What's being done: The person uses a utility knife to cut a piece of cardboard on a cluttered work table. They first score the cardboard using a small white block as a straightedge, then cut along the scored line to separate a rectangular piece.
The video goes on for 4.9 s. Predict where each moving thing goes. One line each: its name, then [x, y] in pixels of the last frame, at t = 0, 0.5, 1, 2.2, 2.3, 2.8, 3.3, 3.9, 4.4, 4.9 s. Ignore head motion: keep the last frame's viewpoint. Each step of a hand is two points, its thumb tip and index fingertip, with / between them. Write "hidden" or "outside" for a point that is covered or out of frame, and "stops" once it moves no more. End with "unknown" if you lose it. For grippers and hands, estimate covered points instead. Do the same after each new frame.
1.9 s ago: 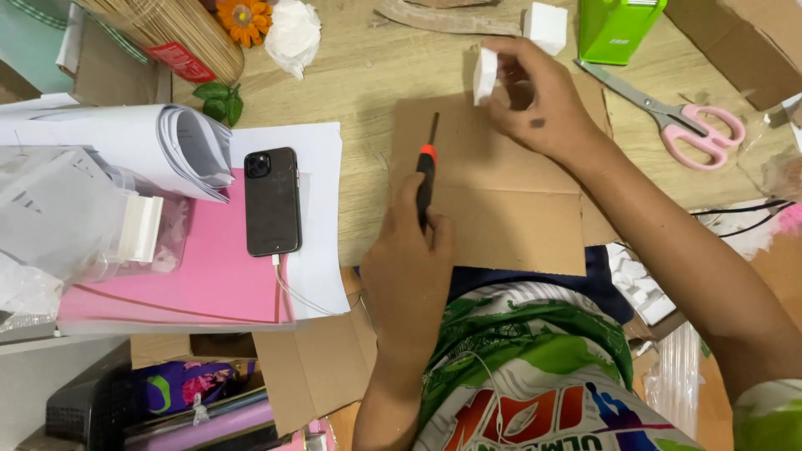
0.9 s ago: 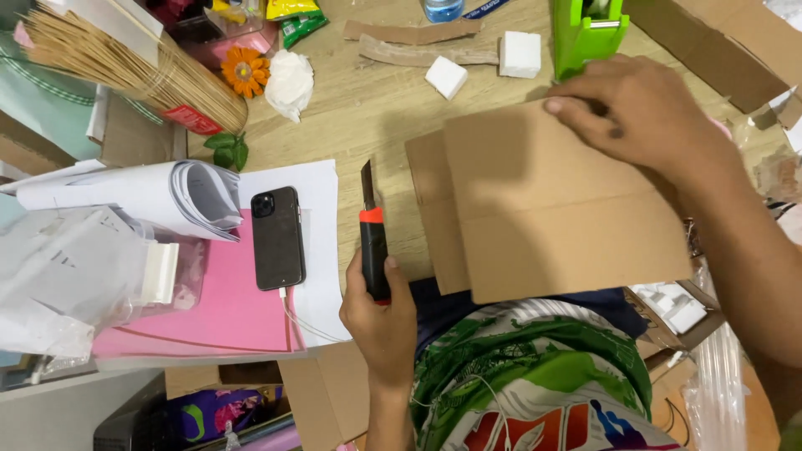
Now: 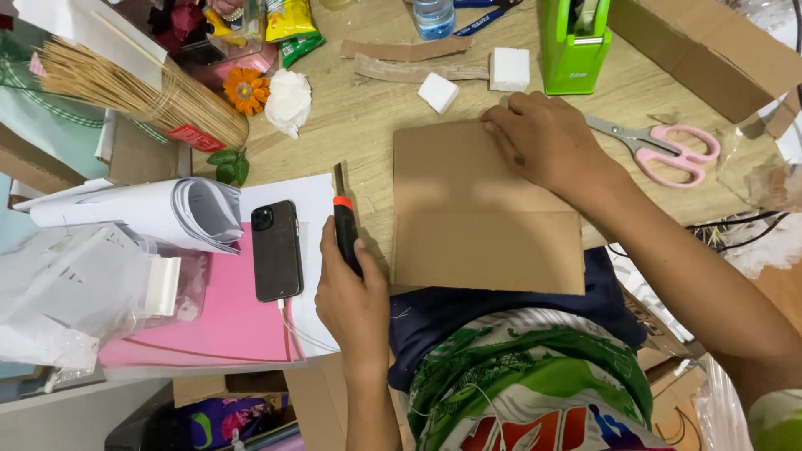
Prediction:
black and orange utility knife: [345, 220] [430, 172] [437, 152] [441, 208] [441, 211] [443, 227] [444, 244] [437, 231] [437, 232] [436, 247]
creased brown cardboard sheet: [486, 208] [479, 197] [477, 196] [477, 195] [477, 196] [477, 195] [477, 194] [478, 186] stops
left hand: [358, 244]/[330, 219] [436, 218]/[427, 179] [444, 202]/[434, 161] [450, 257]/[440, 219] [449, 261]/[440, 223] [452, 273]/[441, 236] [455, 292]/[444, 251] [454, 272]/[438, 231] [449, 268]/[439, 232] [439, 290]/[436, 247]
right hand: [489, 129]/[494, 125] [457, 130]/[489, 113] [456, 129]/[487, 108] [457, 125]/[486, 110] [459, 126]/[486, 111] [457, 126]/[485, 110] [456, 127]/[484, 108] [456, 244]/[458, 186] [463, 268]/[461, 183] [470, 228]/[463, 182]

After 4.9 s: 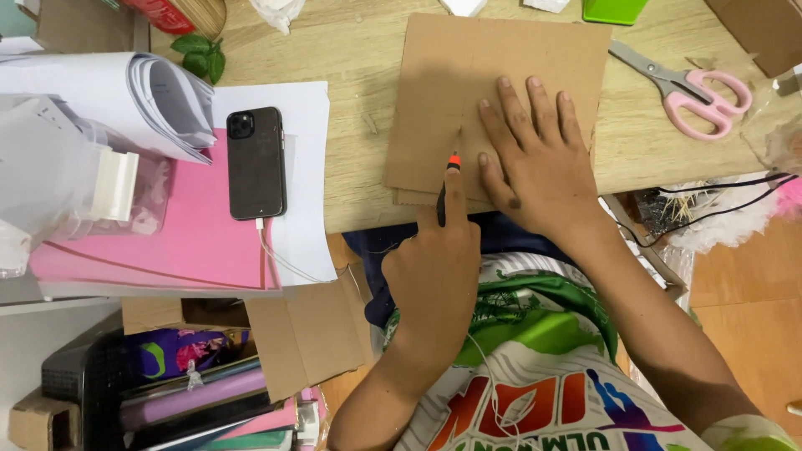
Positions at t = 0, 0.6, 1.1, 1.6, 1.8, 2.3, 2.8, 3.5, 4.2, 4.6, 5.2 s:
black and orange utility knife: [454, 168] [448, 217] [420, 127] [443, 125] [434, 145] [373, 79] [380, 110] [380, 110] [453, 232] [455, 247] [432, 231]
creased brown cardboard sheet: [494, 113] [494, 113] [494, 113] [507, 122] [520, 147] [551, 186] [543, 201] [578, 209] [534, 123] [537, 118] [566, 179]
left hand: [445, 221]/[450, 170] [439, 268]/[444, 220] [424, 182]/[412, 135] [433, 182]/[432, 129] [438, 195]/[415, 137] [375, 121]/[359, 83] [452, 159]/[456, 200] [509, 162]/[498, 159] [437, 275]/[437, 247] [437, 278]/[441, 263] [421, 265]/[426, 248]
right hand: [486, 157]/[485, 103] [485, 160]/[485, 103] [477, 154]/[479, 114] [515, 33]/[511, 1] [524, 60]/[527, 25] [573, 77]/[575, 73] [572, 87]/[565, 78] [550, 82]/[561, 98] [480, 26]/[514, 50] [481, 25]/[522, 54] [461, 236]/[491, 150]

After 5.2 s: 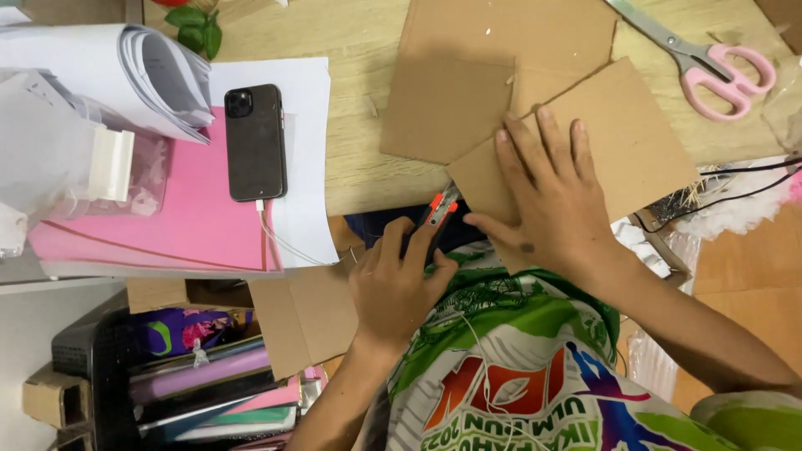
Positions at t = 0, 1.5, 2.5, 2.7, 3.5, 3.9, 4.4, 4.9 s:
black and orange utility knife: [437, 215] [426, 214] [414, 222] [413, 222] [419, 212] [412, 223] [419, 213] [423, 195]
creased brown cardboard sheet: [576, 163] [517, 94] [512, 97] [512, 97] [512, 98] [504, 106] [503, 101] [506, 94]
left hand: [425, 250]/[430, 233] [418, 237]/[421, 220] [420, 240]/[406, 222] [419, 240]/[400, 234] [416, 230]/[409, 211] [402, 243]/[400, 225] [412, 235]/[409, 215] [415, 214]/[414, 193]
right hand: [466, 221]/[500, 132] [471, 182]/[469, 148] [471, 179]/[469, 147] [471, 178]/[469, 148] [469, 184]/[469, 148] [471, 200]/[469, 167] [473, 197]/[473, 168] [477, 188]/[473, 162]

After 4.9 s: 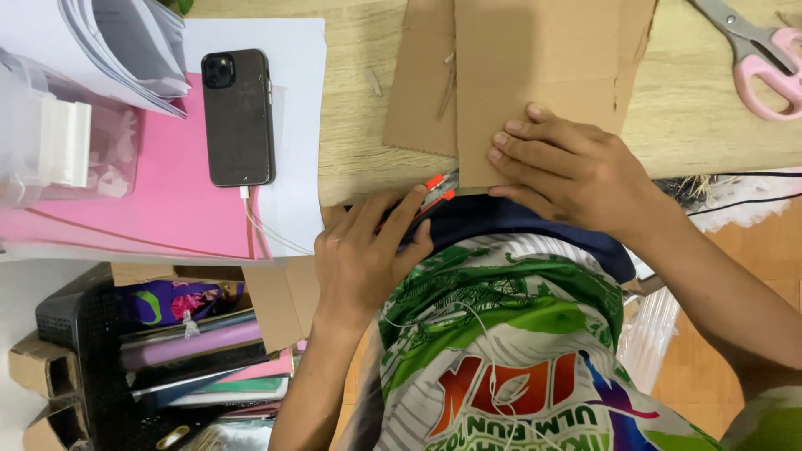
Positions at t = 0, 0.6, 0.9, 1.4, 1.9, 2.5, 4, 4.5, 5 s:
black and orange utility knife: [434, 197] [437, 191] [456, 198] [486, 199] [503, 230] [477, 229] [448, 204] [453, 202] [445, 197]
creased brown cardboard sheet: [536, 80] [530, 89] [530, 64] [569, 46] [601, 64] [489, 92] [532, 86] [495, 86] [493, 84]
left hand: [421, 212]/[422, 191] [421, 210]/[423, 191] [442, 222]/[442, 202] [480, 218]/[475, 194] [495, 249]/[493, 220] [467, 248]/[468, 223] [437, 228]/[438, 199] [441, 225]/[441, 202] [437, 223]/[432, 201]
right hand: [492, 186]/[490, 156] [503, 196]/[488, 163] [516, 195]/[506, 162] [640, 154]/[700, 92] [646, 219]/[546, 207] [532, 171]/[538, 221] [520, 246]/[555, 308] [482, 69]/[474, 24] [483, 65]/[472, 23]

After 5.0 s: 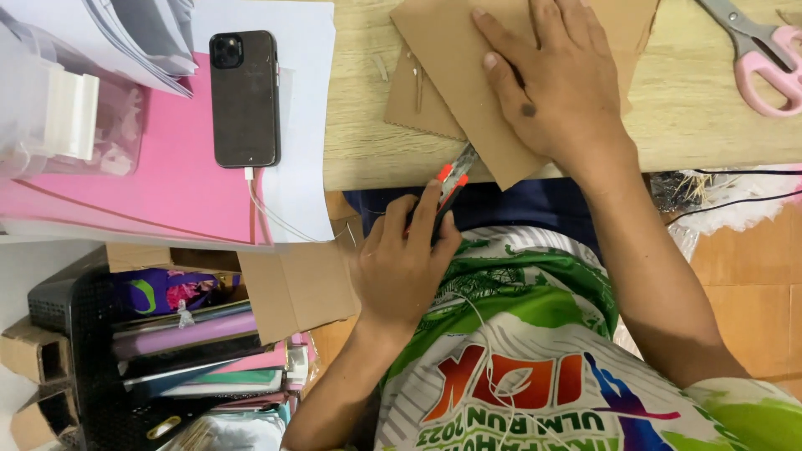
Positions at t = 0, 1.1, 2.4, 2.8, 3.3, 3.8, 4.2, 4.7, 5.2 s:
black and orange utility knife: [449, 185] [462, 191] [388, 187] [429, 171] [467, 154] [457, 167] [455, 168] [462, 172] [465, 181]
creased brown cardboard sheet: [499, 75] [523, 115] [519, 103] [545, 61] stops
left hand: [439, 211]/[435, 189] [449, 213]/[450, 191] [385, 207]/[371, 186] [445, 200]/[401, 163] [439, 207]/[447, 150] [446, 205]/[464, 165] [438, 202]/[455, 172] [447, 208]/[461, 198] [451, 212]/[468, 195]
right hand: [490, 55]/[480, 14] [472, 44]/[458, 15] outside/[466, 8] [468, 103]/[467, 121] [522, 60]/[516, 87] [504, 74]/[504, 90] [503, 81]/[507, 96] [515, 95]/[519, 105] [519, 106]/[520, 117]

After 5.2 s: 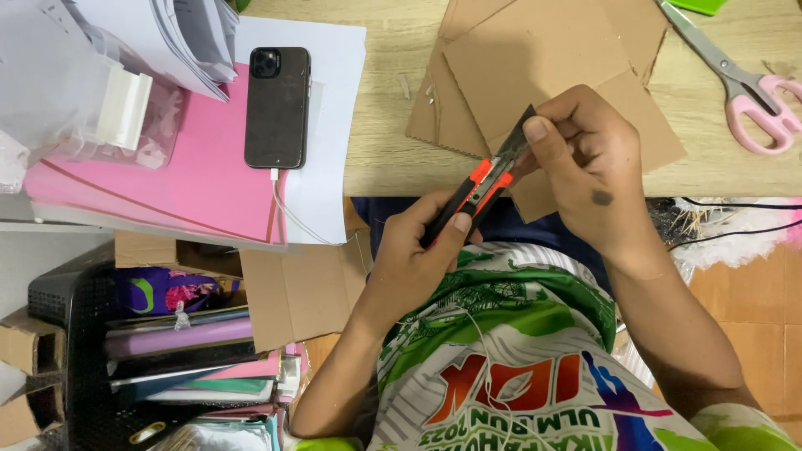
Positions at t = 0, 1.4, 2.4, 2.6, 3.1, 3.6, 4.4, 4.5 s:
black and orange utility knife: [480, 188] [451, 202] [477, 184] [478, 183] [479, 160] [471, 142] [455, 151] [449, 157]
creased brown cardboard sheet: [561, 85] [550, 101] [546, 130] [545, 132] [544, 126] [542, 121] stops
left hand: [466, 215]/[481, 202] [448, 229]/[445, 185] [477, 202]/[461, 181] [478, 203]/[462, 179] [474, 179]/[461, 155] [471, 161]/[453, 136] [455, 172]/[439, 144] [449, 178]/[433, 152]
right hand: [533, 122]/[533, 133] [549, 214]/[546, 190] [505, 60]/[495, 28] [518, 49]/[508, 22] [539, 40]/[538, 20] [538, 35]/outside [535, 41]/[542, 15] [534, 42]/[540, 13]

